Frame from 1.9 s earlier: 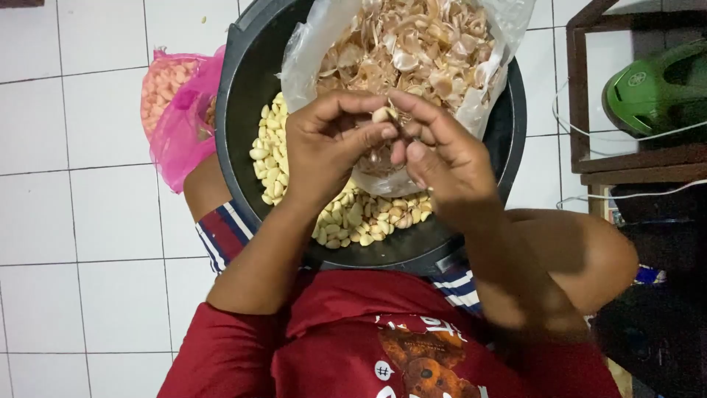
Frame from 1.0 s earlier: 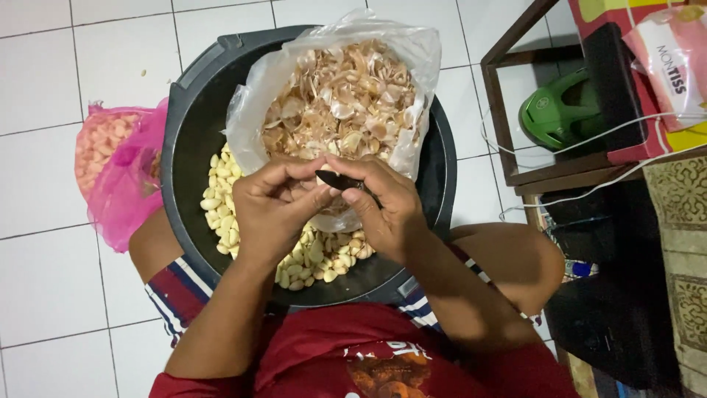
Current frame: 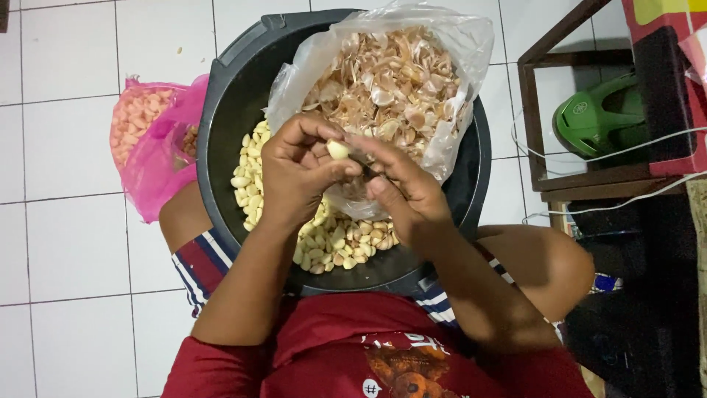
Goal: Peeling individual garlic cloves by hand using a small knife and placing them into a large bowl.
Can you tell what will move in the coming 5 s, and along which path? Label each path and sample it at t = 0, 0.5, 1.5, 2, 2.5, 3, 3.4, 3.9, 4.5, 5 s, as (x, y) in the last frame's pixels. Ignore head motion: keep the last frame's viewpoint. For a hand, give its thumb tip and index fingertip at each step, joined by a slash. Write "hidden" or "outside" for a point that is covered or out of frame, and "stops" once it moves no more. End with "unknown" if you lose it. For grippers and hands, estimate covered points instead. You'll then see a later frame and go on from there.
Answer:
small green-handled knife: (371, 174) (374, 159) (387, 146) (392, 151) (394, 142) (377, 167) (393, 178) (379, 160) (384, 147) (391, 141)
garlic clove: hidden hidden hidden (357, 185) (356, 152) (356, 141) (357, 137) (353, 145) hidden hidden
left hand: (355, 162)/(333, 138) (354, 146)/(342, 125) (347, 253)/(345, 251) (338, 169)/(362, 155) (347, 152)/(359, 131) (351, 154)/(355, 136) (352, 141)/(357, 118) (364, 151)/(355, 143) (345, 218)/(336, 188) (348, 145)/(352, 121)
right hand: (376, 178)/(361, 136) (382, 169)/(366, 136) (393, 153)/(393, 111) (395, 167)/(393, 105) (401, 154)/(396, 108) (380, 173)/(368, 143) (400, 166)/(386, 141) (384, 170)/(370, 137) (390, 152)/(396, 107) (394, 155)/(385, 117)

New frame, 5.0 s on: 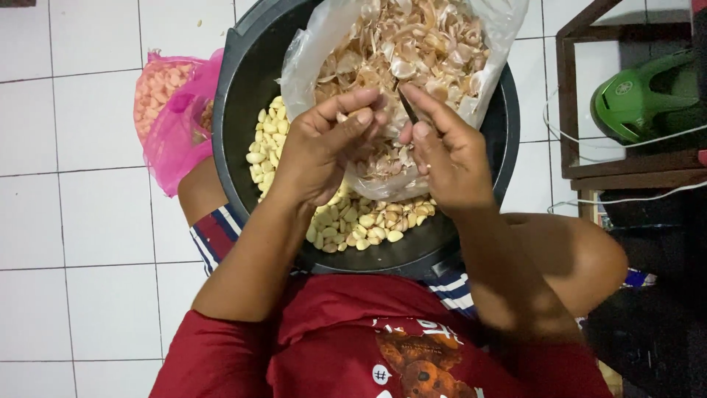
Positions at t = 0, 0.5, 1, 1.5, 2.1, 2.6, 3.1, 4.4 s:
small green-handled knife: (412, 115) (393, 137) (416, 163) (398, 138) (406, 140) (381, 153) (402, 128) (430, 140)
garlic clove: hidden (369, 114) (384, 120) (378, 118) (380, 105) (329, 138) hidden hidden
garlic clove: hidden (338, 129) (350, 131) (342, 123) hidden hidden (349, 115) hidden
left hand: (366, 118)/(373, 94) (372, 129)/(363, 92) (382, 127)/(366, 71) (380, 124)/(359, 61) (377, 110)/(377, 92) (319, 126)/(343, 121) (352, 126)/(346, 97) (370, 87)/(373, 67)
right hand: (415, 130)/(407, 89) (397, 154)/(383, 106) (413, 138)/(400, 110) (391, 150)/(393, 90) (410, 132)/(404, 91) (393, 157)/(370, 130) (406, 145)/(412, 78) (438, 123)/(429, 91)

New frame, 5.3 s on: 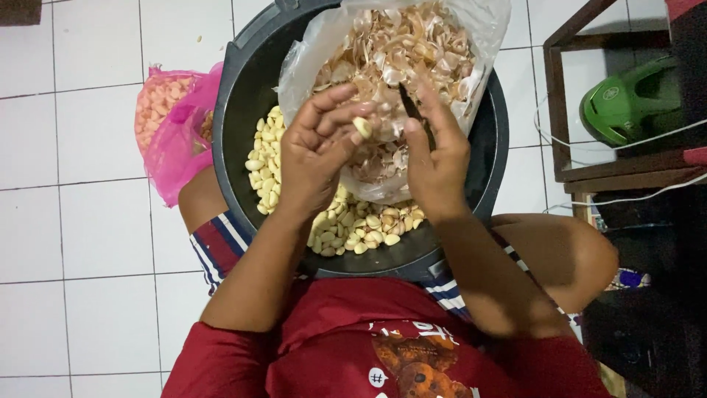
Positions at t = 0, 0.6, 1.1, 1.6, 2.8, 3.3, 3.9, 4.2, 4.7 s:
small green-handled knife: (412, 108) (416, 124) (417, 137) (407, 121) (433, 109) (431, 112) (389, 147) (385, 149) (389, 128)
large garlic clove: hidden hidden hidden (370, 175) hidden hidden (363, 129) stops
left hand: (363, 132)/(345, 84) (328, 247)/(339, 237) (346, 226)/(347, 220) (364, 198)/(376, 159) (424, 217)/(427, 192) (416, 240)/(424, 229) (370, 141)/(359, 106) (374, 139)/(362, 111) (370, 130)/(381, 103)
right hand: (415, 118)/(419, 77) (395, 137)/(417, 80) (393, 147)/(394, 111) (407, 141)/(406, 88) (434, 120)/(428, 89) (425, 122)/(446, 58) (393, 152)/(373, 104) (388, 156)/(372, 111) (395, 134)/(382, 99)

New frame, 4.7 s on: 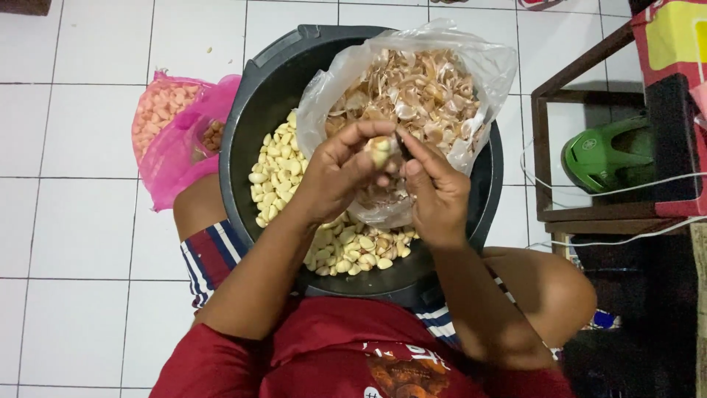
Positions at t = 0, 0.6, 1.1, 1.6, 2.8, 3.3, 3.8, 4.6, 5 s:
small green-handled knife: (404, 153) (401, 154) (397, 159) (395, 159) (406, 151) (389, 162) (381, 174) (402, 182) (383, 170)
large garlic clove: (379, 150) (358, 143) (362, 146) (365, 146) (366, 149) (361, 143) (361, 143) (363, 135) (357, 152)
left hand: (384, 152)/(394, 127) (379, 150)/(368, 126) (380, 158)/(368, 130) (380, 156)/(368, 133) (384, 163)/(374, 129) (383, 159)/(371, 117) (367, 158)/(361, 115) (376, 146)/(374, 121) (379, 151)/(372, 141)
right hand: (409, 158)/(400, 124) (408, 163)/(400, 132) (406, 170)/(391, 137) (405, 171)/(391, 137) (413, 158)/(404, 123) (396, 169)/(386, 137) (386, 184)/(384, 135) (411, 166)/(395, 143) (379, 178)/(373, 136)

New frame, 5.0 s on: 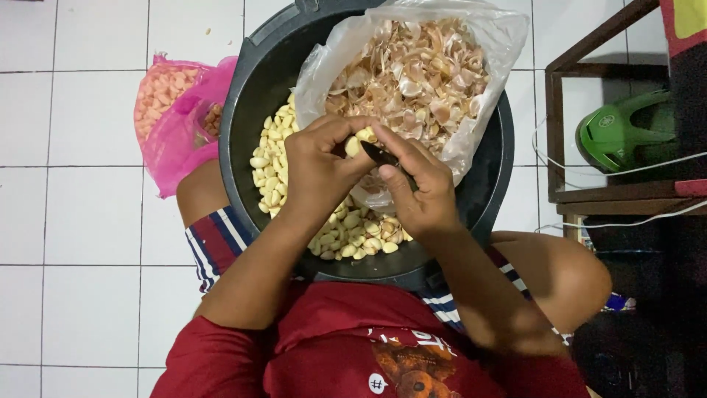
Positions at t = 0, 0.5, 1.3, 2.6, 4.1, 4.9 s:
small green-handled knife: (386, 159) (427, 157) (422, 141) (429, 149) (406, 152) (412, 126)
garlic clove: hidden hidden hidden hidden (385, 144) (360, 144)
left hand: (382, 139)/(374, 129) (383, 140)/(374, 93) (343, 216)/(331, 221) (349, 254)/(368, 244) (397, 162)/(385, 130) (386, 152)/(374, 114)
right hand: (381, 168)/(375, 124) (432, 136)/(428, 105) (422, 147)/(424, 142) (402, 149)/(404, 149) (411, 166)/(403, 134) (419, 137)/(423, 99)

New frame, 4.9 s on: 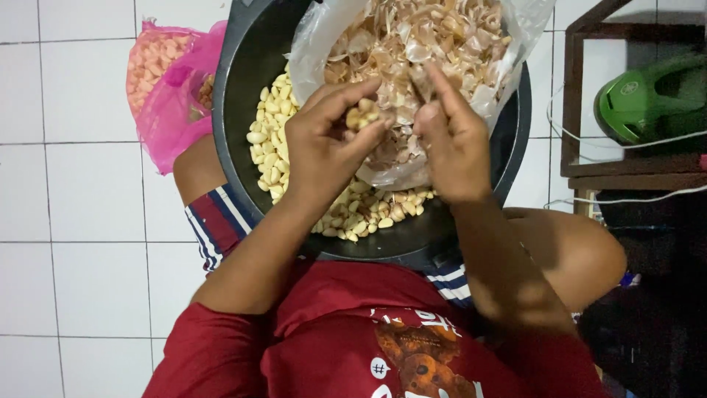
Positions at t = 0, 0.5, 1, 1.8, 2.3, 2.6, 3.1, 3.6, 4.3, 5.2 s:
small green-handled knife: (420, 94) (400, 121) (387, 131) (418, 98) (402, 133) (390, 133) (399, 123) (448, 89) (398, 129) (408, 149)
garlic clove: (362, 114) (363, 120) (359, 118) (369, 113) (372, 110) (370, 123) (378, 122) (391, 139) (377, 97) (368, 98)
left hand: (391, 124)/(378, 80) (381, 111)/(373, 100) (380, 110)/(373, 85) (392, 125)/(361, 67) (380, 136)/(377, 87) (377, 147)/(373, 103) (368, 113)/(382, 104) (380, 140)/(405, 114) (376, 109)/(374, 78) (368, 111)/(362, 84)
right hand: (427, 106)/(433, 63) (405, 129)/(394, 97) (389, 143)/(376, 104) (423, 112)/(419, 94) (402, 148)/(398, 94) (395, 142)/(385, 108) (405, 132)/(396, 104) (441, 104)/(478, 47) (401, 139)/(388, 95) (410, 137)/(397, 91)

